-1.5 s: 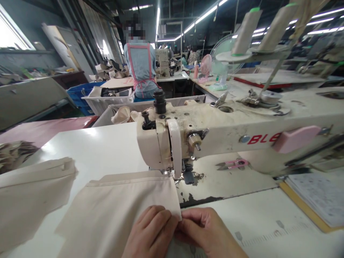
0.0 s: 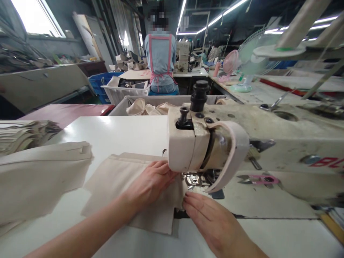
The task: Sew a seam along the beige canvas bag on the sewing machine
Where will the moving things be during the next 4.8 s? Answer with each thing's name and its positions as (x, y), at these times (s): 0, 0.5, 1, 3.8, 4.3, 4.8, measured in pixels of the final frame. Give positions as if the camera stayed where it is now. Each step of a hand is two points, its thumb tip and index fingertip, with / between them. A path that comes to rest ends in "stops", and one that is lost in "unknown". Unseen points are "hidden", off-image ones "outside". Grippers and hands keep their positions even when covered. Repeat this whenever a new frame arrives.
beige canvas bag: (137, 192) (134, 175) (153, 223) (156, 172) (156, 164) (140, 201)
left hand: (175, 175)/(177, 182) (167, 160)/(171, 161) (173, 217)/(187, 207) unknown
right hand: (194, 214)/(181, 206) (195, 209)/(182, 193) unknown

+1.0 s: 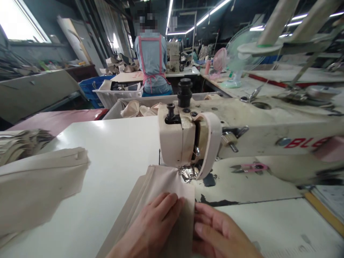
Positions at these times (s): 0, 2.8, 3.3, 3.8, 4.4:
beige canvas bag: (153, 219) (154, 171) (153, 163) (140, 199) (140, 197)

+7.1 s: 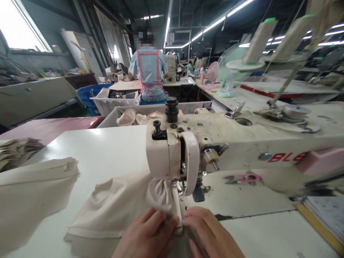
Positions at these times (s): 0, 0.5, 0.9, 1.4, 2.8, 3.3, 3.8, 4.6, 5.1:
beige canvas bag: (128, 211) (124, 215) (122, 214) (125, 201) (122, 203) (123, 197) stops
left hand: (172, 237)/(179, 222) (169, 227)/(179, 213) (176, 223)/(182, 213) (170, 205)/(180, 195) (172, 201)/(176, 210) (169, 195)/(176, 199) (169, 195)/(174, 201) (171, 193)/(174, 201) (170, 191)/(174, 199)
right hand: (197, 235)/(181, 221) (184, 246)/(171, 234) (187, 234)/(175, 231) (191, 230)/(173, 205) (197, 229)/(174, 202) (194, 219)/(174, 197) (195, 215)/(175, 196) (196, 210)/(176, 195) (193, 206)/(174, 193)

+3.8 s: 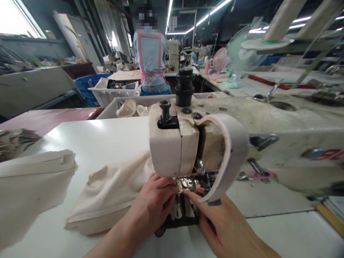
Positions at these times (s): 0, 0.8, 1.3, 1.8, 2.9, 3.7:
beige canvas bag: (123, 195) (122, 196) (122, 195) (120, 197) (124, 179) (125, 178)
left hand: (174, 191)/(180, 198) (176, 190)/(179, 197) (175, 188)/(180, 196) (175, 184)/(176, 194) (169, 180)/(172, 185) (162, 196)/(168, 200)
right hand: (203, 214)/(181, 193) (204, 208)/(182, 191) (200, 203)/(179, 189) (202, 204)/(180, 190) (211, 212)/(190, 203) (213, 208)/(194, 205)

